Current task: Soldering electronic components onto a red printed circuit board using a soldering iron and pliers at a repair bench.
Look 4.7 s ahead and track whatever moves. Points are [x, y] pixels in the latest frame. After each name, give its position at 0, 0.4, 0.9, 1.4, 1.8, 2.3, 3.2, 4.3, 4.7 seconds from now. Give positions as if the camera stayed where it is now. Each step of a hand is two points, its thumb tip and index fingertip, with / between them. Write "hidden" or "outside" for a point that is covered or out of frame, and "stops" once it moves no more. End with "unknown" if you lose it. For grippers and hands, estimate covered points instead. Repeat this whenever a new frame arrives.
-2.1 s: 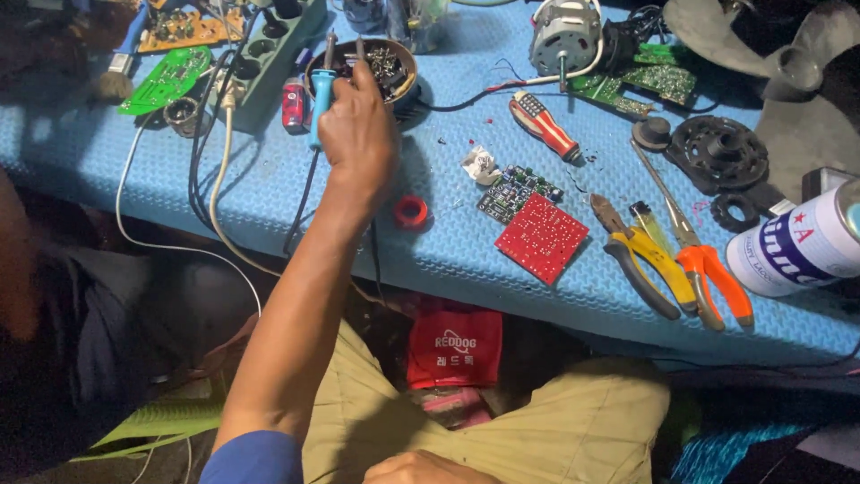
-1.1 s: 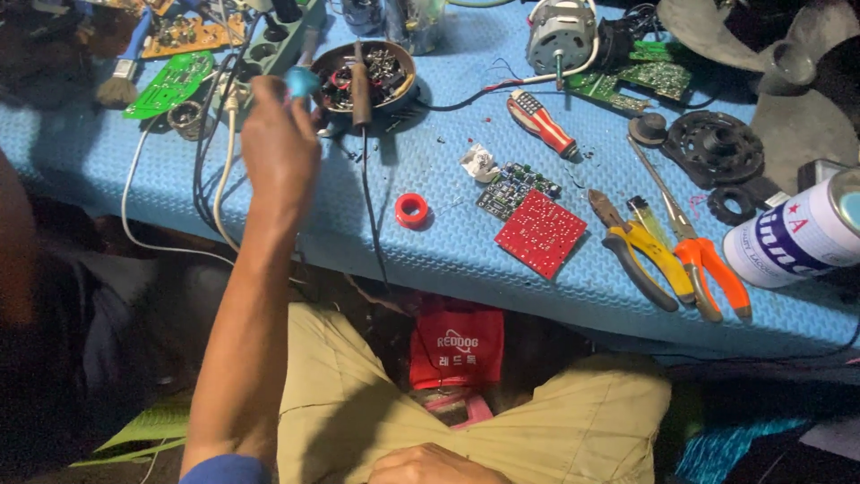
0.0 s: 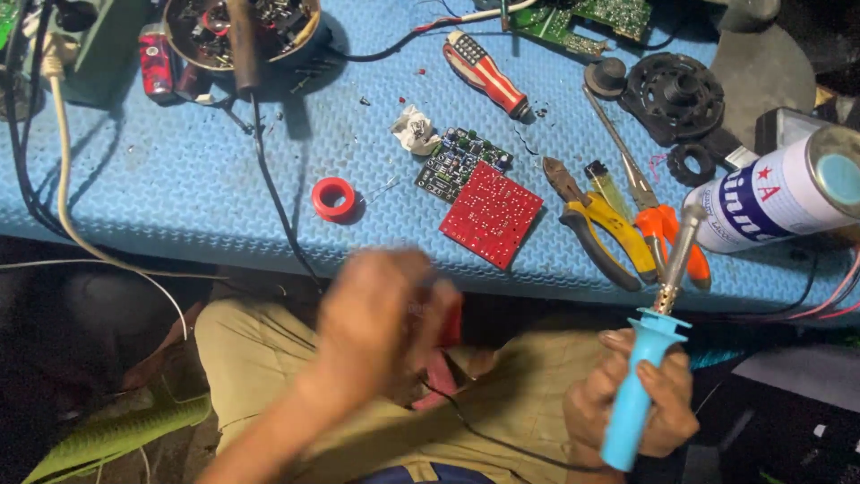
blue-handled soldering iron: [653, 339] [614, 294] [604, 229] [573, 205] [568, 173] [648, 243] [595, 241] [589, 235] [587, 230]
red solder wire spool: [333, 199] hidden hidden hidden [435, 234] [422, 210] [424, 205] stops
left hand: [445, 291]/[425, 264] [367, 203]/[368, 164] [462, 269]/[482, 245] [489, 241]/[503, 232] [478, 202]/[471, 207] [464, 175]/[446, 182] stops
right hand: [632, 376]/[646, 380] [590, 345]/[610, 325] [537, 289]/[577, 273] [547, 264]/[549, 254] [518, 222]/[543, 210] [663, 295]/[657, 280] [634, 262]/[623, 235] [625, 253]/[613, 233] [618, 247]/[610, 224]

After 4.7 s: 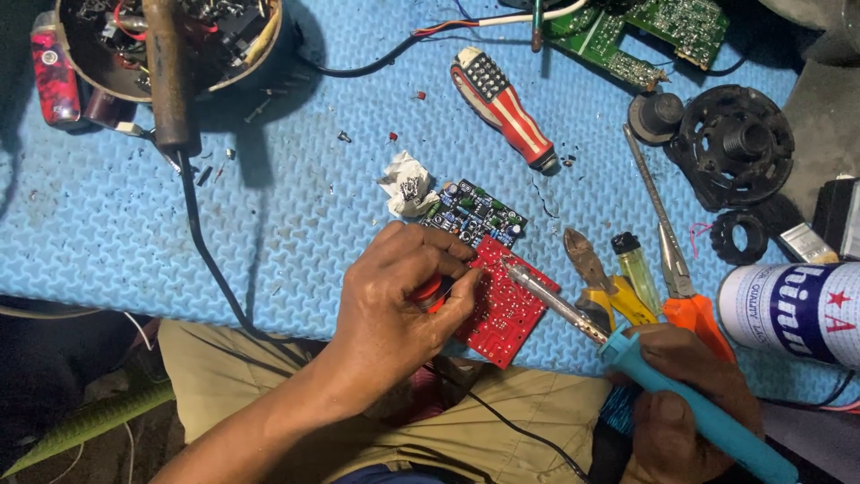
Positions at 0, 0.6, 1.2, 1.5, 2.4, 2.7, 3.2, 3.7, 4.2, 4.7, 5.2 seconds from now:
blue-handled soldering iron: [622, 352] [621, 353] [620, 352] [621, 352] [626, 354] [621, 354] [620, 353] [626, 352] [637, 359] [655, 338] [592, 304]
red solder wire spool: [430, 292] [434, 290] [430, 290] [432, 292] [432, 289] [431, 289] [431, 290] [432, 288] [431, 287] [408, 281] [395, 277]
left hand: [476, 270]/[459, 284] [479, 266]/[466, 278] [478, 266]/[462, 281] [481, 268]/[464, 280] [479, 264]/[465, 276] [478, 263]/[465, 277] [479, 263]/[465, 277] [480, 262]/[466, 276] [479, 262]/[466, 275] [451, 247]/[437, 261] [443, 262]/[426, 256]
right hand: [661, 395]/[651, 347] [662, 398]/[653, 349] [664, 400]/[652, 352] [666, 400]/[652, 350] [671, 403]/[659, 347] [666, 404]/[657, 356] [661, 398]/[652, 348] [673, 401]/[660, 355] [682, 401]/[666, 359] [690, 394]/[684, 355] [469, 385]/[563, 328]

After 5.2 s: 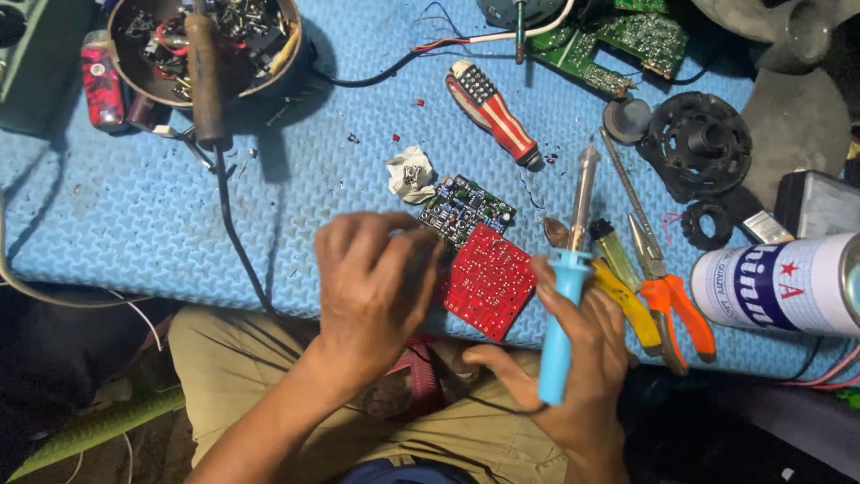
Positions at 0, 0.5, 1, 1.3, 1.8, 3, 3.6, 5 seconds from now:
blue-handled soldering iron: [571, 274] [560, 256] [607, 319] [606, 334] [604, 336] [618, 344] [665, 406] [627, 405]
red solder wire spool: [399, 260] [389, 258] [379, 257] stops
red printed circuit board: [488, 282] [497, 295] [511, 359] [519, 388] [545, 427] [518, 379] [519, 399] [518, 401]
left hand: [441, 241]/[426, 235] [459, 278]/[467, 268] [469, 322]/[491, 289] [475, 335]/[506, 319] [504, 413]/[517, 391] [511, 440]/[501, 359] [530, 472]/[517, 410] [498, 420]/[507, 379]
right hand: [467, 353]/[546, 295] [468, 331]/[533, 263] [498, 415]/[576, 356] [513, 455]/[589, 375] outside/[612, 395] [550, 435]/[600, 396] [555, 413]/[622, 440] [522, 401]/[564, 424]

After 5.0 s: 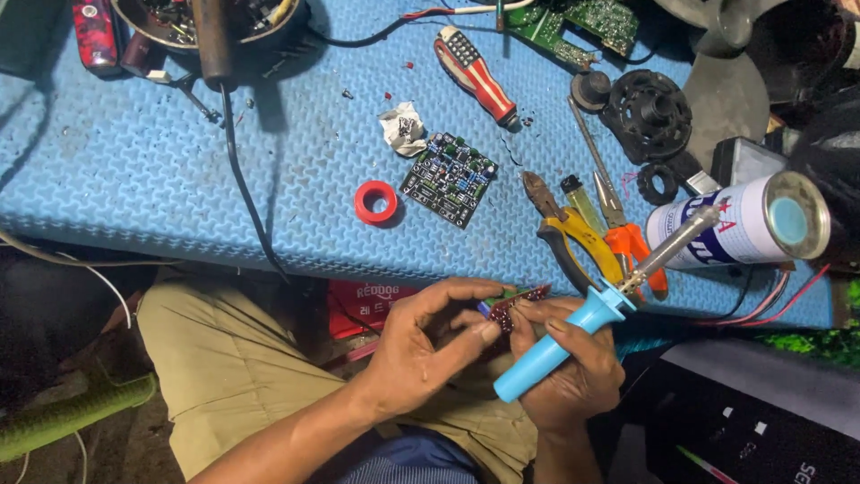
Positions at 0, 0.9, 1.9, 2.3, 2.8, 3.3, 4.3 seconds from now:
blue-handled soldering iron: [603, 305] [589, 306] [587, 300] [585, 310] [585, 324] [603, 284] [582, 265]
red printed circuit board: [509, 317] [484, 339] [485, 347] [486, 347] [485, 356] [494, 358] [485, 333]
left hand: [494, 329]/[501, 296] [484, 317]/[496, 300] [483, 311]/[496, 302] [486, 311]/[497, 302] [486, 314]/[498, 309] [486, 340]/[502, 328] [488, 340]/[494, 329]
right hand: [513, 318]/[552, 325] [510, 316]/[538, 324] [505, 315]/[535, 325] [502, 321]/[531, 333] [500, 340]/[522, 346] [522, 342]/[563, 325] [518, 341]/[548, 301]

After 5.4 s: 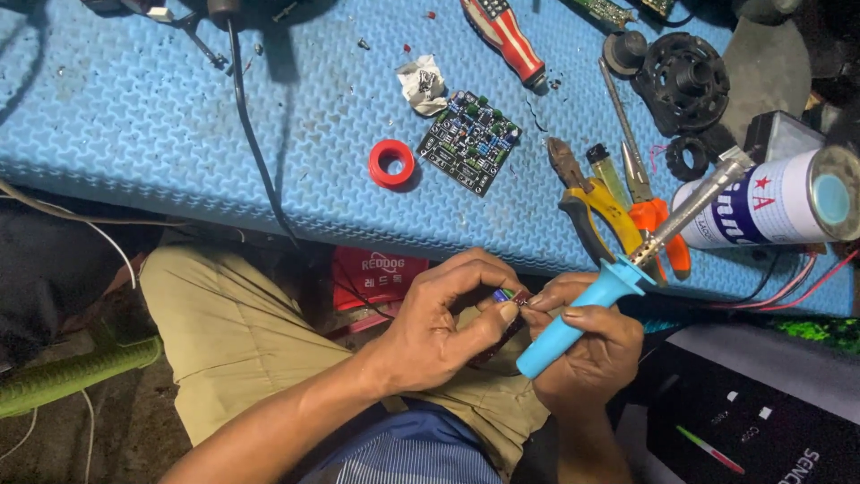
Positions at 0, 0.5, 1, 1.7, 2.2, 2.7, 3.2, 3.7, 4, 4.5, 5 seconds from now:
blue-handled soldering iron: [618, 281] [617, 295] [622, 316] [627, 267] [613, 274] [612, 265] [608, 272] [614, 282] [614, 272] stops
red printed circuit board: [505, 317] [500, 337] [503, 346] [516, 329] [510, 324] [507, 322] [501, 331] [500, 338] [500, 330] stops
left hand: [510, 304]/[516, 295] [507, 302]/[517, 297] [509, 306]/[520, 302] [519, 322]/[528, 313] [512, 328]/[521, 318] [514, 333]/[522, 322] [514, 341]/[521, 326] [514, 347]/[521, 332] [508, 341]/[521, 323] [491, 349]/[518, 325] [497, 350]/[520, 324]
right hand: [521, 305]/[573, 316] [525, 310]/[572, 328] [533, 328]/[561, 349] [537, 327]/[591, 315] [530, 332]/[574, 321] [534, 335]/[568, 314] [532, 342]/[561, 319] [533, 347]/[561, 325] [532, 346]/[563, 319] stops

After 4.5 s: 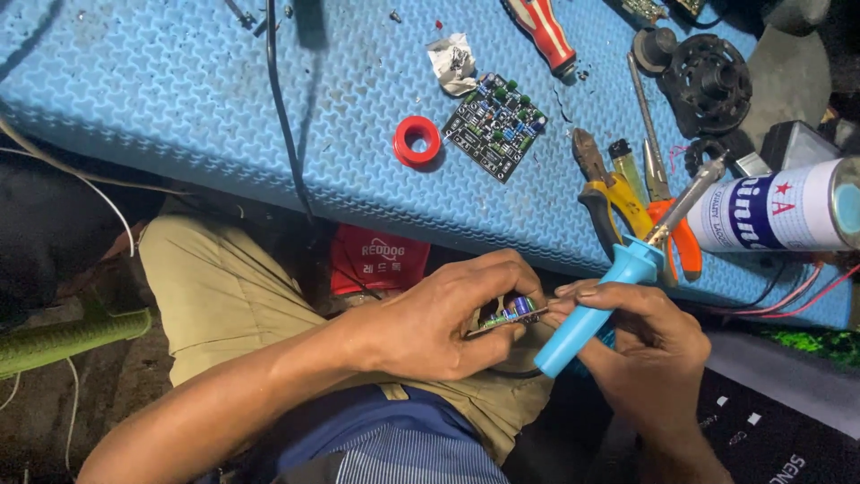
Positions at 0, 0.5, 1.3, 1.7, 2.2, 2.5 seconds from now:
blue-handled soldering iron: [636, 263] [635, 263] [637, 272] [683, 274] [664, 262] [660, 259]
red printed circuit board: [509, 317] [511, 315] [516, 313] [527, 323] stops
left hand: [510, 331]/[539, 308] [516, 333]/[540, 308] [525, 328]/[542, 304] [526, 305]/[546, 292] [527, 298]/[542, 283] [529, 297]/[543, 282]
right hand: [544, 331]/[582, 304] [546, 326]/[580, 301] [543, 320]/[577, 301] [561, 329]/[636, 305] [559, 311]/[617, 290] [563, 316]/[615, 293]

